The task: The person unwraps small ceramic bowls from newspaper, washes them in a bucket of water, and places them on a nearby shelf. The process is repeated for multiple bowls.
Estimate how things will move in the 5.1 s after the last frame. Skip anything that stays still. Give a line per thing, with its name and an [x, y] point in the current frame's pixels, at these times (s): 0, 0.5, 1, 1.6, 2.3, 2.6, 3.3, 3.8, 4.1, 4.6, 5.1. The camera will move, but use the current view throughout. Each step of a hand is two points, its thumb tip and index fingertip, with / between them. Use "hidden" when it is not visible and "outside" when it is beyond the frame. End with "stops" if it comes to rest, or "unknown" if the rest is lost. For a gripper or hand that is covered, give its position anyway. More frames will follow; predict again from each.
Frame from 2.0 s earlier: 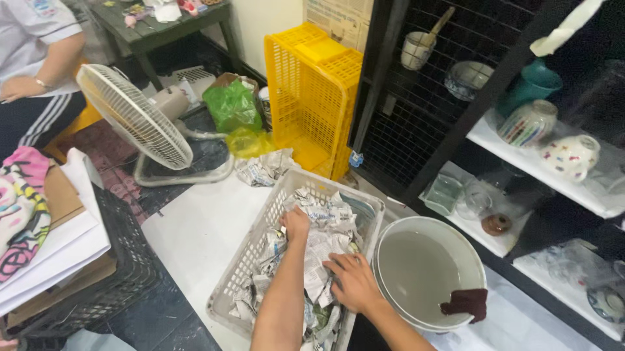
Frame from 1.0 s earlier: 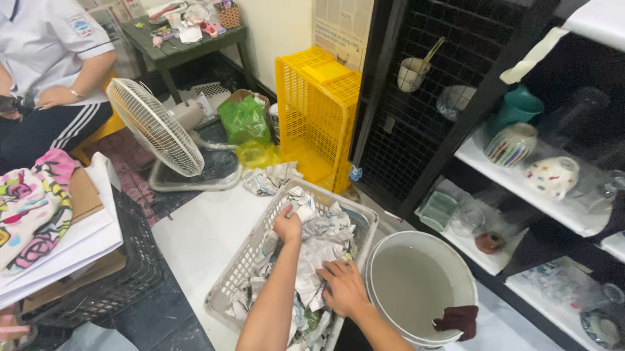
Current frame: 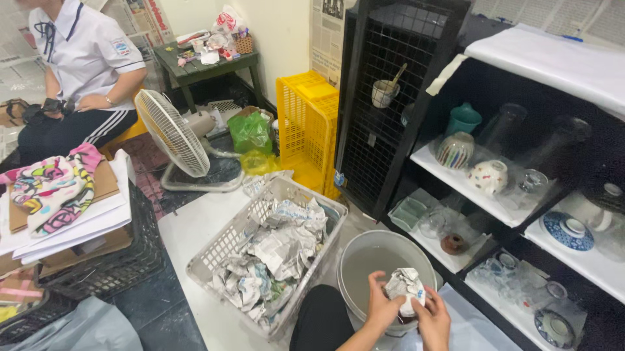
crumpled newspaper wrapper: [405, 289] [404, 286] [417, 284] [408, 284] [410, 282] [407, 287] [405, 290] [395, 295] [397, 305] [407, 307] [418, 308]
left hand: [402, 298]/[385, 276] [395, 279]/[384, 276] [400, 298]/[401, 271] [403, 272]/[409, 267] [392, 268]/[399, 263] [393, 272]/[396, 265] [394, 276]/[402, 274] [390, 283]/[392, 281] [392, 312]/[390, 279] [395, 313]/[401, 285] [417, 334]/[419, 300]
right hand: [414, 300]/[424, 286] [418, 296]/[427, 285] [433, 293]/[439, 281] [417, 290]/[418, 275] [441, 288]/[436, 285] [439, 294]/[447, 273] [421, 294]/[424, 289] [414, 321]/[404, 301] [403, 324]/[403, 308] [414, 327]/[413, 311] [422, 329]/[422, 311]

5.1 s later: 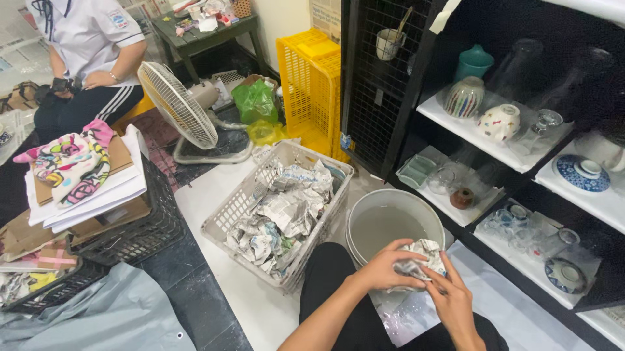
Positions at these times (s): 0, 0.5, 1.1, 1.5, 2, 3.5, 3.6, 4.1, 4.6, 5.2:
crumpled newspaper wrapper: [420, 263] [428, 266] [420, 266] [420, 262] [413, 255] [367, 210] [357, 201] [292, 208] [301, 201] [300, 196]
small white ceramic dish: hidden hidden hidden hidden [413, 271] [419, 242] [419, 241] [416, 253] [409, 259] [406, 256]
left hand: [418, 287]/[421, 255] [421, 286]/[421, 269] [415, 260]/[413, 256] [413, 244]/[409, 241] [411, 264]/[402, 234] [364, 216]/[366, 206] [348, 208]/[346, 196] [284, 243]/[298, 225] [302, 208]/[295, 206] [389, 265]/[382, 260]
right hand: [425, 283]/[424, 266] [449, 273]/[450, 258] [439, 270]/[433, 260] [431, 265]/[424, 257] [433, 265]/[434, 256] [431, 244]/[424, 245] [431, 245]/[423, 247] [428, 255]/[422, 255] [417, 263]/[416, 263] [411, 260]/[420, 256]

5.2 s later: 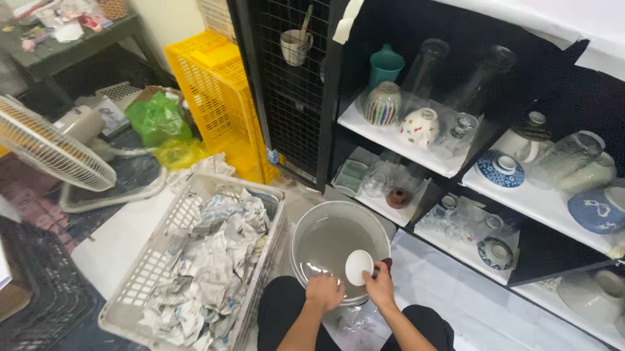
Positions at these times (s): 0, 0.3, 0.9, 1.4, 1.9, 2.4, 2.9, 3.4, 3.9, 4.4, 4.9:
small white ceramic dish: [359, 267] [356, 260] [345, 266] [336, 270] [334, 276] [338, 278] [330, 277] [334, 267] [345, 268] [344, 272] [341, 272]
left hand: [344, 284]/[336, 279] [337, 280]/[331, 274] [335, 285]/[332, 278] [334, 283]/[332, 271] [335, 281]/[331, 275] [334, 282]/[332, 277] [336, 283]/[334, 280] [336, 279]/[331, 279] [337, 270]/[320, 255] [332, 271]/[326, 272] [330, 270]/[326, 270]
right hand: [365, 271]/[372, 263] [358, 261]/[367, 249] [344, 261]/[352, 255] [337, 271]/[341, 266] [336, 266]/[341, 268] [335, 271]/[345, 270] [333, 270]/[334, 272] [339, 267]/[338, 264] [353, 267]/[355, 257] [344, 269]/[351, 257] [347, 268]/[349, 256]

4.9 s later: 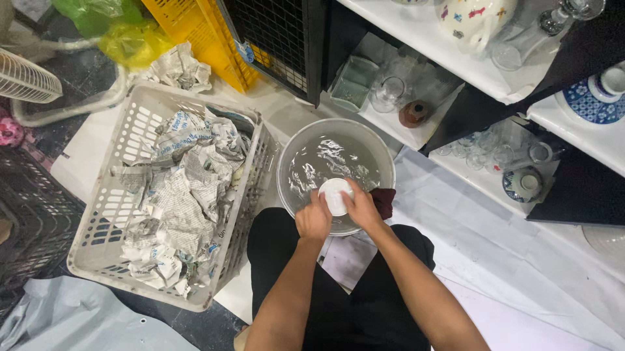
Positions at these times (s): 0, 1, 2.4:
left hand: [324, 195]/[319, 193] [335, 201]/[314, 186] [329, 196]/[319, 184]

